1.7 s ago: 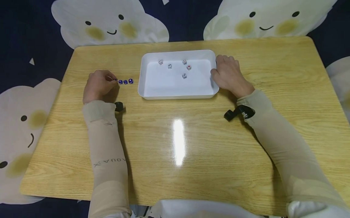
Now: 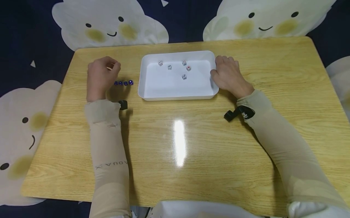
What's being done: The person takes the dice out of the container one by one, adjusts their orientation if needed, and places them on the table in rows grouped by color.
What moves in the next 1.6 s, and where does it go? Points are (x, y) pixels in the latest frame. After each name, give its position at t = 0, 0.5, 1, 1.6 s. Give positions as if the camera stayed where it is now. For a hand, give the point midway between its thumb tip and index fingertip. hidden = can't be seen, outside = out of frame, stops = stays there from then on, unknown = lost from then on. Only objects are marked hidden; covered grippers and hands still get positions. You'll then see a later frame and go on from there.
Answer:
left hand: (119, 64) (138, 63) (153, 64) (170, 68)

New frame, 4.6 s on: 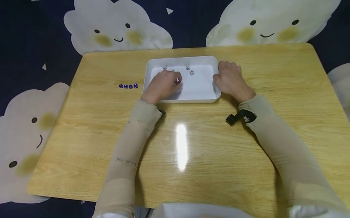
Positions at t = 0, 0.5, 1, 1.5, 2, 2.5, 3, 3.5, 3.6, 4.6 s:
white die: hidden (172, 80) (167, 78) (163, 77) (154, 76) (148, 76) (139, 76) hidden hidden (137, 89)
left hand: (182, 82) (174, 81) (170, 79) (165, 78) (156, 77) (148, 76) (141, 77) (137, 81) (136, 81) (139, 91)

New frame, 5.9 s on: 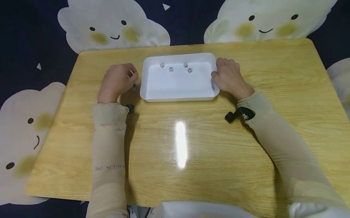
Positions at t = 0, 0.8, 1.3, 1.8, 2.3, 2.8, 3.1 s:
left hand: (138, 74) (164, 63) (169, 57) (166, 62) (165, 64) stops

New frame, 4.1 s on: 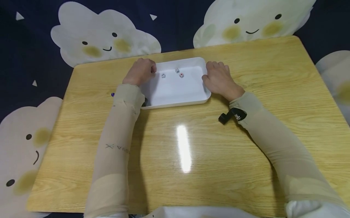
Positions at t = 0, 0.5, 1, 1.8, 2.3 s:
left hand: (156, 73) (154, 71) (153, 72) (150, 77) (148, 81)

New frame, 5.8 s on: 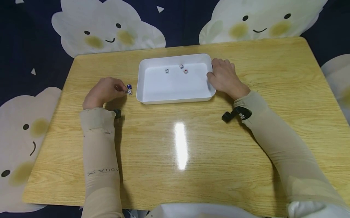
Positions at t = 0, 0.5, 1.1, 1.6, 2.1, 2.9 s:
left hand: (127, 94) (126, 88) (141, 79) (157, 77) (171, 71) (171, 78)

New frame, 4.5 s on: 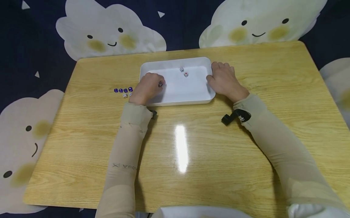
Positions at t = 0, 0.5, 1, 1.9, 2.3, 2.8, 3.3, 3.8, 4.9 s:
white die: (164, 84) (159, 82) (154, 79) (154, 81) (147, 80) (138, 79) (130, 80) (124, 83) (119, 91)
left hand: (164, 85) (160, 83) (156, 80) (155, 82) (148, 81) (139, 80) (131, 80) (126, 84) (121, 93)

